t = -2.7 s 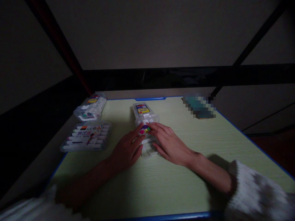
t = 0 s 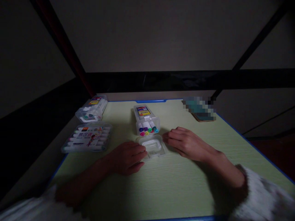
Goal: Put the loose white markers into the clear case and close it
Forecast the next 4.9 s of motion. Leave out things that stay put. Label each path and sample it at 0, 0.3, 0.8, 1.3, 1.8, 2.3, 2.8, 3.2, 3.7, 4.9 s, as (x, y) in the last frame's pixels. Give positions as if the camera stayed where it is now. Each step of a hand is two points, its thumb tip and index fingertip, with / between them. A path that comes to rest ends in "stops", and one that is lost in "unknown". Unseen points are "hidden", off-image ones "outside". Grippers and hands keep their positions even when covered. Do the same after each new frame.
left hand: (143, 162)/(148, 156) (144, 161)/(148, 156) (144, 160)/(144, 158) (145, 160)/(143, 158) (145, 160)/(143, 158) (144, 160)/(144, 157) (145, 162)/(145, 157) (145, 159)/(145, 155) (145, 158)/(146, 151) (144, 155)/(147, 145)
right hand: (169, 143)/(165, 145) (167, 147)/(162, 147) (166, 148)/(161, 149) (167, 147)/(161, 149) (166, 148)/(163, 149) (165, 149)/(162, 148) (166, 151)/(162, 149) (166, 152)/(163, 149) (165, 153)/(163, 148) (163, 152)/(165, 148)

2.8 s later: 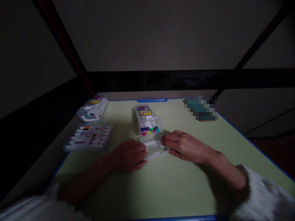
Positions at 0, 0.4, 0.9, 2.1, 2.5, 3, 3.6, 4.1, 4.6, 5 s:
left hand: (146, 161)/(147, 156) (146, 158)/(147, 154) (146, 157)/(148, 150) (146, 154)/(148, 145) (145, 154)/(148, 145) (143, 152)/(147, 143) (143, 151)/(149, 142) (142, 150)/(149, 140) (143, 147)/(149, 136) (143, 146)/(148, 136)
right hand: (168, 150)/(164, 148) (168, 151)/(164, 148) (166, 152)/(164, 147) (165, 151)/(166, 147) (165, 150)/(163, 144) (166, 150)/(160, 141) (165, 149)/(160, 138) (165, 147)/(158, 136) (164, 146)/(158, 133) (165, 146)/(157, 132)

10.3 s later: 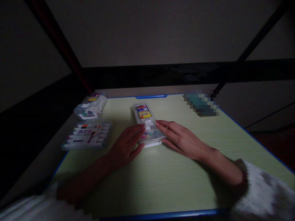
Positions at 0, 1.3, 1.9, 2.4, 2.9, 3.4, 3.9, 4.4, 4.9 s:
left hand: (143, 144)/(148, 129) (143, 144)/(149, 131) (142, 144)/(149, 132) (142, 144)/(149, 132) (142, 144)/(149, 133) (144, 145)/(149, 135) stops

